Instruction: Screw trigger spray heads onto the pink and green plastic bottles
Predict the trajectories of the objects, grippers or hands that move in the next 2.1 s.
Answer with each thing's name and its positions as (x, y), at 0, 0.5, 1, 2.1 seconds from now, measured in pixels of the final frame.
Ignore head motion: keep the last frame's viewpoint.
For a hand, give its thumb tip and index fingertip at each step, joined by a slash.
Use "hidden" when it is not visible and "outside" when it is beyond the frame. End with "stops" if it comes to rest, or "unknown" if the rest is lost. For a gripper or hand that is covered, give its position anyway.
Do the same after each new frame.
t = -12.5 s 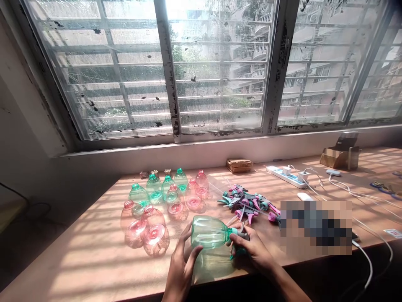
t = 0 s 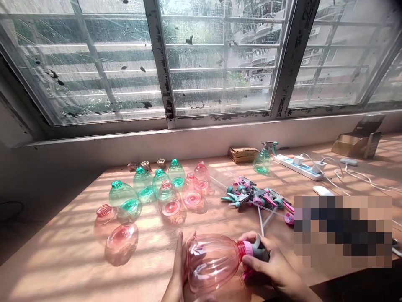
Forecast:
left hand: (206, 294)/(179, 233) (204, 293)/(183, 235) (207, 291)/(186, 237) (206, 286)/(189, 236)

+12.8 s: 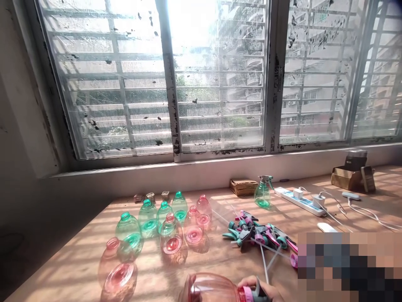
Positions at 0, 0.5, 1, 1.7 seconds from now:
pink plastic bottle: hidden hidden (215, 295) outside

